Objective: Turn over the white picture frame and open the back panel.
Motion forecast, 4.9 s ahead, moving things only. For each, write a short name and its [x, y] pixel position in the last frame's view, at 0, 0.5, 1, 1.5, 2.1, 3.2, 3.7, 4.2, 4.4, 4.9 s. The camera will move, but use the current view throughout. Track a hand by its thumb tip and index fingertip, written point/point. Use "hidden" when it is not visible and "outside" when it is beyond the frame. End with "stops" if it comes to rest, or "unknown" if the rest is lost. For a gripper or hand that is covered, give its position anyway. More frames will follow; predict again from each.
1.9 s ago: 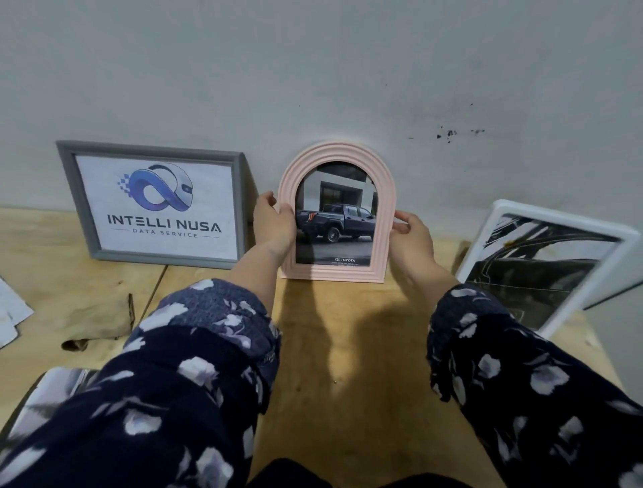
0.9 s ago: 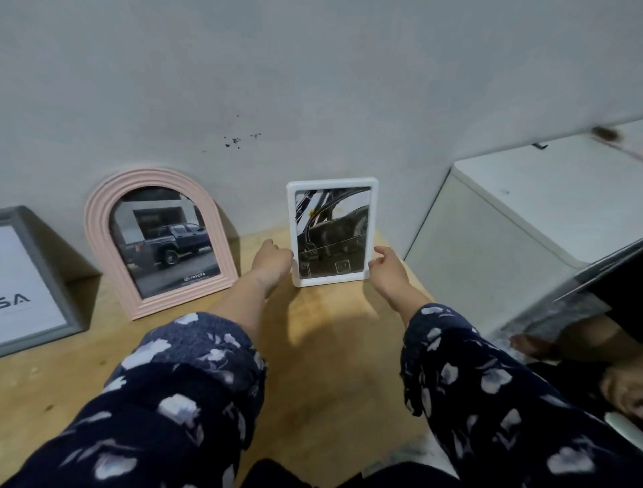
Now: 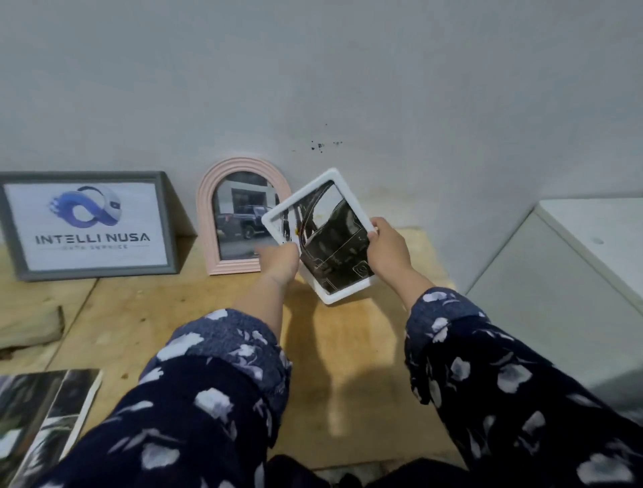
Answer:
white picture frame: [325, 236] [217, 306] [225, 364] [230, 368] [232, 367] [232, 368] [235, 366] stops
brown back panel with stand: hidden hidden [229, 356] [233, 365] [243, 364] [229, 369] [245, 361] stops
left hand: [291, 256]/[275, 251] [155, 285]/[160, 281] [152, 366]/[156, 354] [180, 390]/[164, 368] [205, 415]/[165, 355] stops
right hand: [375, 231]/[367, 222] [254, 308]/[237, 288] [256, 401]/[237, 381] [250, 384]/[235, 368] [193, 335]/[191, 317] [167, 337]/[175, 329] [208, 324]/[223, 309] [209, 350]/[218, 311] [205, 352]/[213, 309] [231, 365]/[239, 307]

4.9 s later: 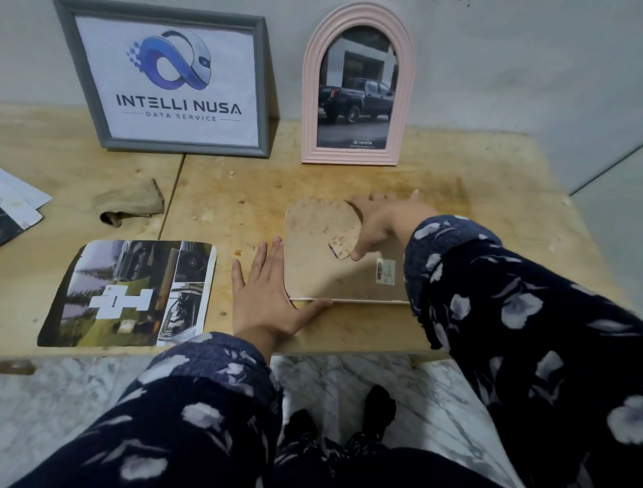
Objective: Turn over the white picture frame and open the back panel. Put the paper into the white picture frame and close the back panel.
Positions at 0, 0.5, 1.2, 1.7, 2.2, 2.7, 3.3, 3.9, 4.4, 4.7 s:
brown back panel with stand: [348, 251] [352, 249] [485, 241] [499, 269] [497, 271] [514, 273] stops
car interior picture with white-patched back: hidden hidden [339, 254] [339, 254] [339, 254] [341, 253] [346, 248] [254, 176] [51, 209] [12, 224]
left hand: [332, 292]/[278, 234] [324, 285]/[280, 234] [467, 262]/[435, 221] [483, 285]/[448, 250] [475, 281]/[453, 257] [359, 254]/[343, 224] [328, 266]/[300, 224] [192, 195]/[190, 182] outside outside
right hand: [350, 253]/[348, 197] [369, 253]/[355, 187] [518, 252]/[523, 179] [531, 272]/[525, 233] [544, 268]/[521, 240] [414, 253]/[413, 223] [406, 238]/[395, 206] [313, 158]/[325, 135] [83, 179]/[51, 161] [6, 199]/outside

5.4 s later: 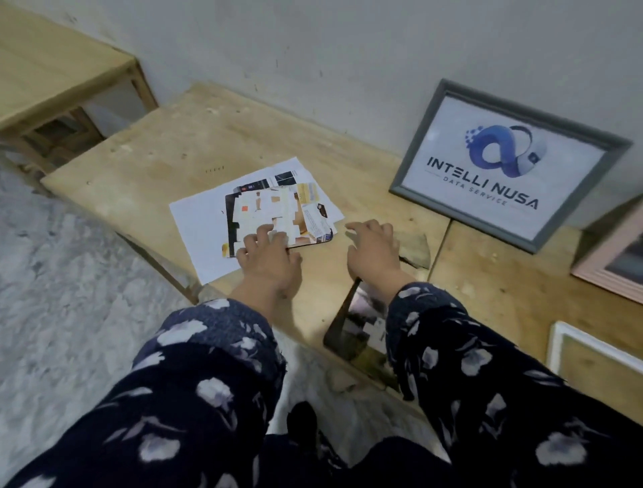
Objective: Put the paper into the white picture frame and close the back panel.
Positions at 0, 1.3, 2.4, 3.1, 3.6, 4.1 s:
white picture frame: [601, 370] [601, 370] [585, 385] [557, 373] stops
car interior picture with white-patched back: [281, 217] [271, 200] stops
Tough & Agile car brochure paper: [364, 335] [485, 327] [566, 374] [535, 359] stops
left hand: [296, 249]/[283, 232] [458, 334]/[453, 308] [588, 425]/[570, 381] outside outside outside
right hand: [356, 245]/[347, 221] [578, 402]/[606, 368] outside outside outside outside

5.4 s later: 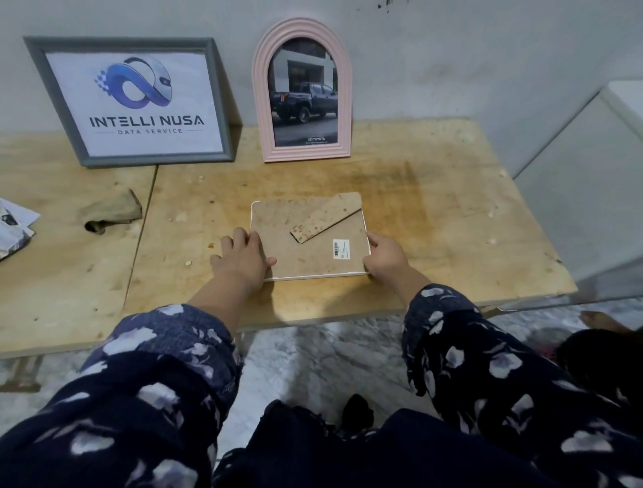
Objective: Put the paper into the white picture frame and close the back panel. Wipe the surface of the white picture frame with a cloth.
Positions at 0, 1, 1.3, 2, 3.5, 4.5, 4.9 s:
white picture frame: [309, 238] [310, 240] [310, 239] [311, 238] [293, 186] [250, 238] [243, 240]
left hand: [273, 252]/[253, 235] [278, 262]/[275, 211] [276, 262]/[275, 208] [275, 264]/[275, 211] [226, 192]/[230, 181] [234, 228]/[227, 227] [204, 233]/[191, 225]
right hand: [373, 257]/[361, 230] [351, 258]/[352, 216] [352, 260]/[352, 208] [349, 257]/[352, 223] [304, 184]/[296, 172] [302, 226]/[298, 242] [284, 218]/[290, 207]

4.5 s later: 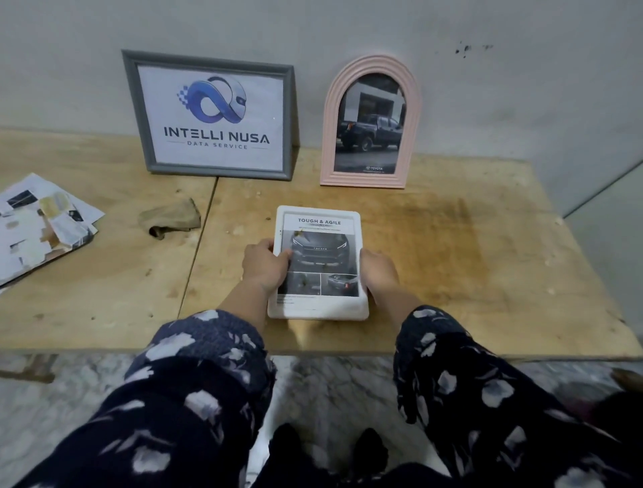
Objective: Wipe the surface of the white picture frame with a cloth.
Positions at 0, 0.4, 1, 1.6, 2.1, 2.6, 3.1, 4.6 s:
white picture frame: [318, 263] [311, 265] [284, 252] [284, 252] [284, 252] [284, 252] [310, 268] [308, 270]
Tough & Agile car brochure paper: [318, 262] [310, 263] [278, 252] [278, 252] [278, 252] [278, 252] [308, 267] [306, 269]
small tan cloth: [170, 217] [170, 217] [170, 217] [164, 226] [275, 193] [278, 226] [301, 264] [310, 289]
left hand: [293, 249]/[284, 245] [264, 250]/[249, 241] [178, 285]/[140, 253] [178, 285]/[141, 252] [231, 269]/[211, 238] [293, 310]/[253, 253] [293, 311]/[255, 253] [291, 307]/[273, 257]
right hand: [361, 254]/[354, 269] [345, 244]/[349, 234] [198, 242]/[181, 225] [176, 220]/[151, 222] [274, 188]/[263, 180] [292, 236]/[270, 218] [293, 283]/[271, 260] [299, 301]/[286, 283]

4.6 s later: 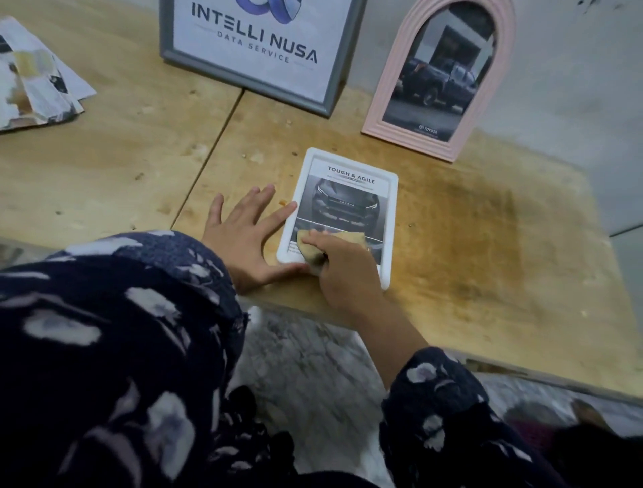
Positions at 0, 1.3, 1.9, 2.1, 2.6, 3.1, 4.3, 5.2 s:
small tan cloth: [328, 244] [388, 214] [376, 220] [375, 248] [358, 272] [317, 261] [315, 158] [390, 187]
left hand: [306, 258]/[294, 195] [308, 262]/[294, 195] [309, 264]/[295, 199] [310, 264]/[293, 199] [308, 264]/[294, 201] [273, 226]/[292, 198] [304, 261]/[299, 201] [308, 261]/[298, 201]
right hand: [314, 254]/[303, 231] [400, 201]/[375, 182] [394, 240]/[373, 229] [385, 259]/[373, 248] [369, 290]/[354, 271] [329, 267]/[317, 244] [316, 160]/[316, 156] [406, 197]/[389, 186]

